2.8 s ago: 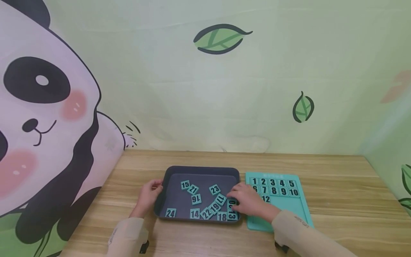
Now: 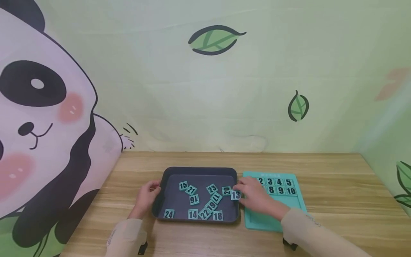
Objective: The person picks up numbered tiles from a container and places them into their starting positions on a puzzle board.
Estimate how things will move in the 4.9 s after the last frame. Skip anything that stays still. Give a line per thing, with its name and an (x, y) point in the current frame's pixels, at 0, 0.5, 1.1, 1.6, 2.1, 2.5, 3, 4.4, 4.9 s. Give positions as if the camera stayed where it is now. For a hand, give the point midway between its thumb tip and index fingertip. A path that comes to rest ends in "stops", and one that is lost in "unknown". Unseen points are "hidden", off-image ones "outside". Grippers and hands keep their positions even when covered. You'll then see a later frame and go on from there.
teal number 13 tile: (236, 196) (262, 192) (275, 199) stops
teal number 14 tile: (193, 214) (193, 214) (193, 214) (193, 214) (193, 214) (193, 214) (193, 214) (193, 211) (203, 206)
right hand: (231, 190) (255, 187) (266, 193) (265, 193) (251, 187) (236, 186) (217, 191) (192, 204) (203, 199)

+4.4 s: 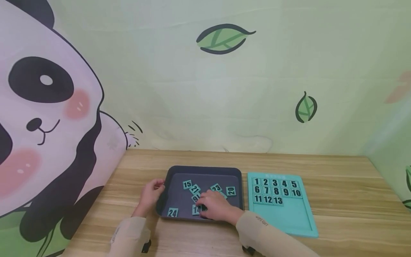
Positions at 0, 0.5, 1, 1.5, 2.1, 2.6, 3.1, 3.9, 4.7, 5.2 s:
teal number 14 tile: (196, 210) (207, 206) (238, 202) (271, 196) (289, 201) stops
teal number 15 tile: (187, 184) (187, 184) (187, 184) (187, 184) (187, 184) (187, 184) (187, 184) (187, 184) (186, 184) (186, 195)
right hand: (196, 203) (207, 199) (236, 195) (264, 191) (280, 195) (280, 195) (271, 191) (224, 186) (184, 188) (184, 194)

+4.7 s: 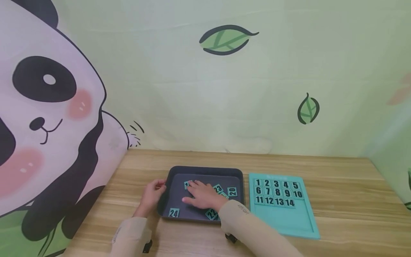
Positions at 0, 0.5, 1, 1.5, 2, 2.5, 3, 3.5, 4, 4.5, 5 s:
teal number 15 tile: (187, 185) (187, 195) (188, 200) (189, 203) (203, 206) (237, 202) (268, 197) (292, 195) (302, 202) stops
right hand: (185, 188) (185, 194) (188, 194) (190, 196) (202, 198) (233, 195) (261, 190) (283, 189) (291, 195) (291, 197) (279, 189)

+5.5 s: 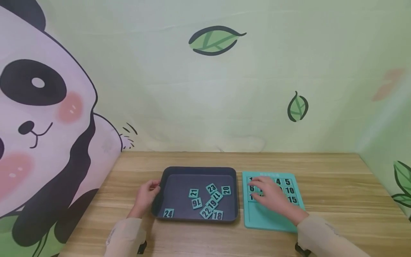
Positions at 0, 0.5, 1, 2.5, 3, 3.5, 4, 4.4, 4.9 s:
teal number 16 tile: (196, 203) (196, 203) (196, 203) (195, 208) (207, 205) (239, 197) (254, 203) stops
right hand: (244, 184) (224, 188) (206, 196) (193, 201) (206, 198) (234, 192) (247, 197) stops

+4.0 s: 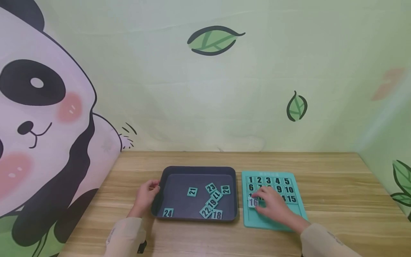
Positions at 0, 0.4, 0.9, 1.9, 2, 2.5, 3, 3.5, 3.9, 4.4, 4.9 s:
teal number 17 tile: (216, 195) (216, 195) (216, 195) (217, 196) (217, 196) (210, 193) (209, 193) (208, 194) (219, 194) (248, 195) (264, 204)
right hand: (247, 197) (247, 200) (244, 199) (215, 192) (214, 192) (207, 188) (204, 186) (206, 188) (216, 189) (242, 190) (257, 199)

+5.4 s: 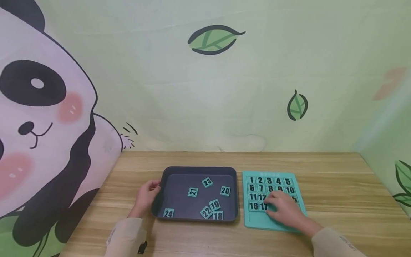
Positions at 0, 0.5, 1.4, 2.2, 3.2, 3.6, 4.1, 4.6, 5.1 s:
teal number 18 tile: (218, 216) (218, 216) (218, 216) (218, 212) (244, 193) (268, 197) (274, 207) stops
right hand: (257, 201) (250, 194) (218, 202) (215, 207) (239, 189) (260, 192) (267, 201) (265, 201) (247, 189)

